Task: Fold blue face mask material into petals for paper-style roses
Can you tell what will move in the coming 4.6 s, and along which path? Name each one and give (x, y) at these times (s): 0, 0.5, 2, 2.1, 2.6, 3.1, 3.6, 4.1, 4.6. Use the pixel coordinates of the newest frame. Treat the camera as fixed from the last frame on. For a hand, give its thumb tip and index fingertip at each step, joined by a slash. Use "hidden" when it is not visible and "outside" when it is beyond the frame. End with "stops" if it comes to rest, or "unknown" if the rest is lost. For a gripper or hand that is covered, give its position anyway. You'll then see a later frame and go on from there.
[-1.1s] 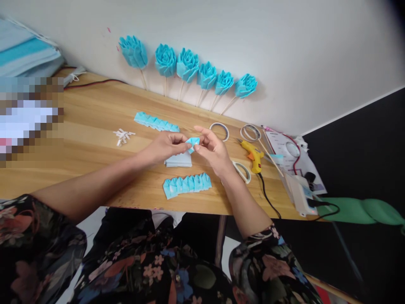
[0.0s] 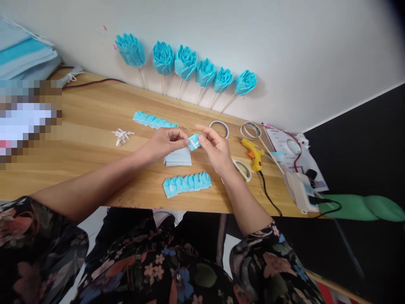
folded blue mask petal: (194, 142) (197, 142) (192, 142) (193, 142) (195, 143) (193, 135) (190, 137) (189, 141) (198, 128)
right hand: (198, 137)/(195, 127) (206, 131)/(197, 125) (194, 139)/(197, 149) (197, 137)/(196, 148) (204, 133)/(196, 142) (194, 140)/(196, 145) (193, 141)/(195, 147) (194, 141)/(193, 146) (206, 132)/(204, 136)

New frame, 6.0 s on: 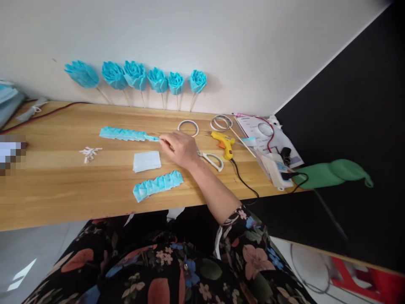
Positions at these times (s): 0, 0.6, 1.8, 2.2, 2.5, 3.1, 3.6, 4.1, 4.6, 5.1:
folded blue mask petal: (153, 139) (151, 142) (132, 154) (139, 154) (143, 150) (151, 139) (157, 136) (159, 141) (156, 134) (155, 134)
right hand: (162, 140)/(159, 142) (156, 142)/(153, 144) (144, 157)/(140, 157) (149, 156)/(147, 156) (153, 150)/(152, 153) (158, 140)/(160, 146) (164, 134)/(164, 143) (163, 131)/(164, 142) (161, 134)/(165, 142) (161, 135)/(162, 142)

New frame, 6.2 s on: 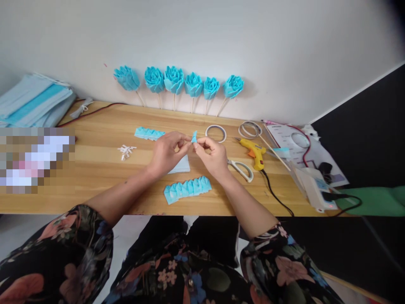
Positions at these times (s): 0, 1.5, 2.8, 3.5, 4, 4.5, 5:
folded blue mask petal: (194, 137) (190, 137) (187, 145) (189, 141) (190, 139) (184, 140) (187, 143)
left hand: (189, 143)/(191, 143) (163, 140)/(161, 145) (187, 144)/(186, 149) (183, 141)/(186, 142) (185, 141)/(183, 136) (183, 140)/(177, 150) (188, 144)/(182, 153)
right hand: (195, 144)/(194, 149) (193, 142)/(194, 146) (193, 145)/(187, 145) (202, 135)/(201, 134) (195, 140)/(203, 117) (195, 142)/(196, 142) (190, 145)/(191, 147)

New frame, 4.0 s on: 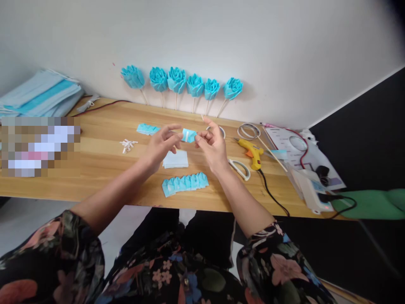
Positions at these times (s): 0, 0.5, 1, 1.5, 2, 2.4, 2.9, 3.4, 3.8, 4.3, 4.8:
white tape backing strip: hidden hidden hidden hidden hidden hidden hidden hidden hidden (183, 136) (176, 131)
left hand: (185, 136)/(183, 132) (183, 136)/(177, 145) (187, 139)/(181, 148) (188, 140)/(183, 149) (186, 138)/(181, 145) (183, 135)/(179, 142) (188, 141)/(181, 146) (186, 140)/(182, 145) (185, 136)/(179, 143) (180, 136)/(177, 139) (186, 143)/(187, 144)
right hand: (194, 135)/(203, 115) (194, 137)/(195, 138) (189, 140)/(190, 142) (191, 140)/(192, 142) (190, 139)/(188, 141) (196, 135)/(193, 130) (188, 143)/(191, 147) stops

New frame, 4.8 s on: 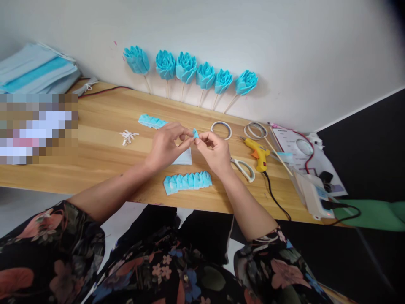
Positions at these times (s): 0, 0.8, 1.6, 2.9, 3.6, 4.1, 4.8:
white tape backing strip: (182, 124) (170, 113) hidden hidden hidden hidden hidden
left hand: (192, 138)/(193, 139) (168, 113)/(166, 119) (147, 123)/(147, 117) (190, 137)/(190, 138) (188, 138)/(189, 142) (190, 139)/(188, 144) (188, 140)/(187, 145)
right hand: (195, 139)/(197, 143) (202, 135)/(202, 139) (196, 137)/(197, 142) (196, 138)/(199, 145) (196, 139)/(200, 146) stops

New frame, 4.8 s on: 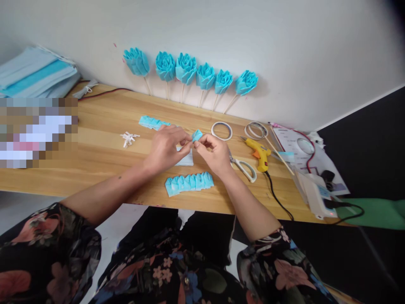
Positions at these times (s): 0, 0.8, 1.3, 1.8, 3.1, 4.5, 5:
folded blue mask petal: (197, 136) (198, 135) (199, 130) (196, 132) (199, 138) (194, 147) (195, 147)
strip of joined blue petals: (154, 123) (154, 123) (154, 123) (154, 123) (171, 131) (179, 145) (179, 145)
white tape backing strip: hidden hidden (175, 120) (133, 136) hidden hidden hidden
left hand: (189, 142)/(188, 147) (189, 139)/(188, 147) (167, 121)/(169, 126) (128, 134)/(127, 137) (176, 126)/(175, 127) (193, 140)/(197, 138) (192, 139)/(194, 137)
right hand: (195, 142)/(198, 149) (196, 142)/(200, 148) (201, 137)/(205, 145) (197, 139)/(199, 145) (206, 130)/(205, 135) (197, 139)/(197, 141) (198, 139)/(197, 141)

